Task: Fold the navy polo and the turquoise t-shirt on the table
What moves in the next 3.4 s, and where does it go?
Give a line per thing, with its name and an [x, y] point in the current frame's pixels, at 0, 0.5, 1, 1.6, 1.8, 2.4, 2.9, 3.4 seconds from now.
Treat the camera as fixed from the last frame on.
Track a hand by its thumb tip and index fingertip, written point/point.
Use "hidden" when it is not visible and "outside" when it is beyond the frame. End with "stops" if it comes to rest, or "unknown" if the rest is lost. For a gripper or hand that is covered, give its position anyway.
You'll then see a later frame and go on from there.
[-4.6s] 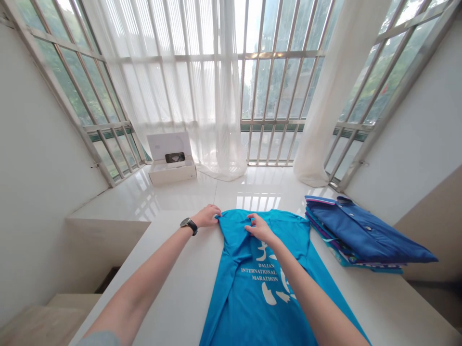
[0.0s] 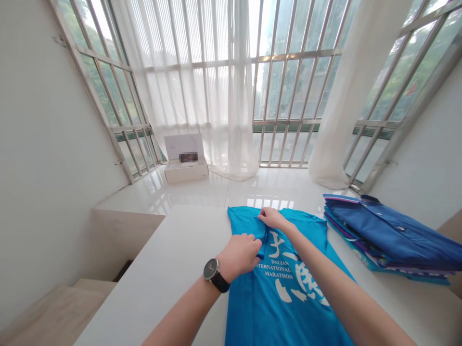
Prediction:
left hand: [259, 258]/[257, 252] [262, 248]/[257, 247] [258, 231]/[258, 228] unknown
right hand: [257, 216]/[259, 213] [265, 214]/[265, 213] [297, 230]/[293, 225] [290, 241]/[291, 227] [289, 240]/[290, 227] [284, 238]/[284, 224] [278, 241]/[284, 224] [280, 236]/[284, 223]

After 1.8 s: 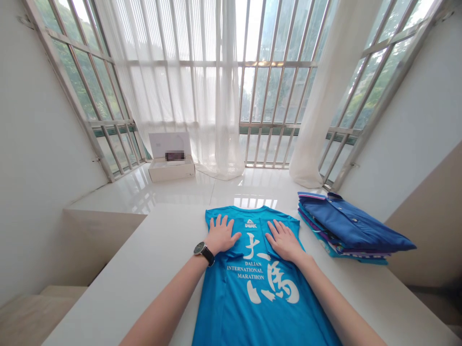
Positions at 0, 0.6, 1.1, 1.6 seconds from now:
left hand: [241, 234]/[234, 220] [246, 224]/[239, 211] [251, 233]/[243, 218] [253, 232]/[244, 219]
right hand: [267, 234]/[269, 222] [262, 232]/[263, 220] [257, 235]/[263, 220] [258, 230]/[263, 219]

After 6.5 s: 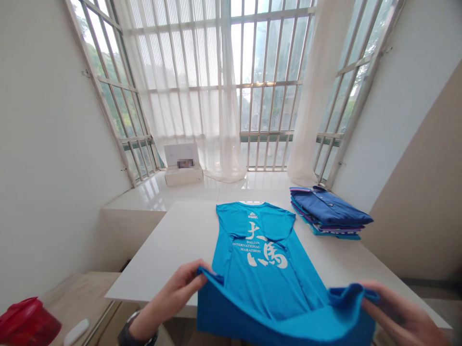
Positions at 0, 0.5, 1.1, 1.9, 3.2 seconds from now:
turquoise t-shirt: [266, 274] [263, 261] [263, 257] [259, 253] [259, 257]
left hand: [208, 276]/[213, 282] [228, 247]/[227, 244] [227, 237]/[227, 237] [241, 256]/[239, 237] [241, 257]/[239, 238]
right hand: [346, 281]/[338, 276] [300, 249]/[302, 253] [297, 244]/[297, 246] unknown

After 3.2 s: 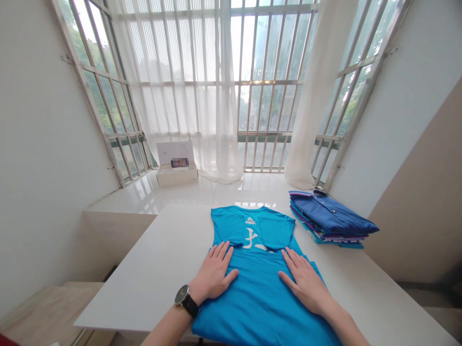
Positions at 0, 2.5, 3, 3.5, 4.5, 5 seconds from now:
turquoise t-shirt: [258, 271] [260, 273] [260, 276] [260, 282] [254, 260] [252, 259]
left hand: [239, 271]/[236, 248] [209, 334]/[219, 310] [205, 331]/[216, 314] [200, 278]/[202, 279] [214, 227]/[209, 234] [225, 241]/[228, 240]

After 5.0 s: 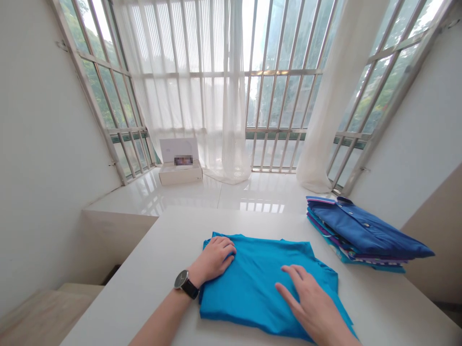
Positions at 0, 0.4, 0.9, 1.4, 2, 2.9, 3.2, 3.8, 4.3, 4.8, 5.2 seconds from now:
turquoise t-shirt: [267, 283] [268, 276] [269, 259] [270, 255] [270, 253] [270, 249] [270, 248] [269, 249] [267, 251] [261, 265] [260, 265]
left hand: [234, 257]/[237, 255] [236, 265]/[232, 265] [258, 323]/[266, 289] [244, 293]/[248, 284] [258, 318]/[253, 291] [257, 283]/[258, 282] [253, 278]/[252, 272] [251, 289]/[264, 270] [250, 295]/[252, 296] [225, 297]/[225, 295] [262, 336]/[264, 326]

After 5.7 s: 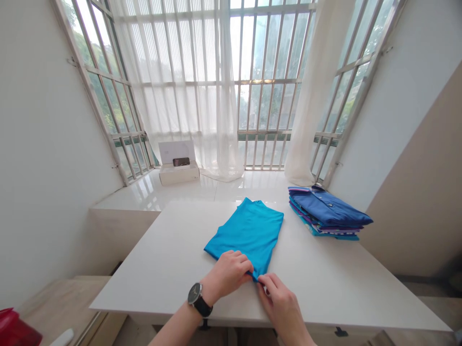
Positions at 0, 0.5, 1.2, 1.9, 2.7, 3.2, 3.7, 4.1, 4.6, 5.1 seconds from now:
turquoise t-shirt: [248, 236] [248, 236] [248, 235] [248, 235] [247, 236] [246, 239] [245, 260] [252, 257] [260, 260] [259, 252]
left hand: [251, 277]/[250, 274] [252, 274]/[253, 274] [250, 279]/[249, 281] [252, 273]/[250, 277] [248, 283]/[249, 283] [264, 273]/[259, 251] [225, 283]/[235, 272] [231, 283]/[239, 262] [244, 249]/[233, 232] [250, 232]/[251, 221]
right hand: [259, 283]/[256, 283] [258, 282]/[259, 281] [263, 279]/[262, 280] [262, 282]/[260, 283] [258, 290]/[258, 293] [258, 306]/[257, 316] [271, 269]/[270, 251] [276, 274]/[278, 256] [273, 276]/[273, 259] [259, 275]/[265, 261]

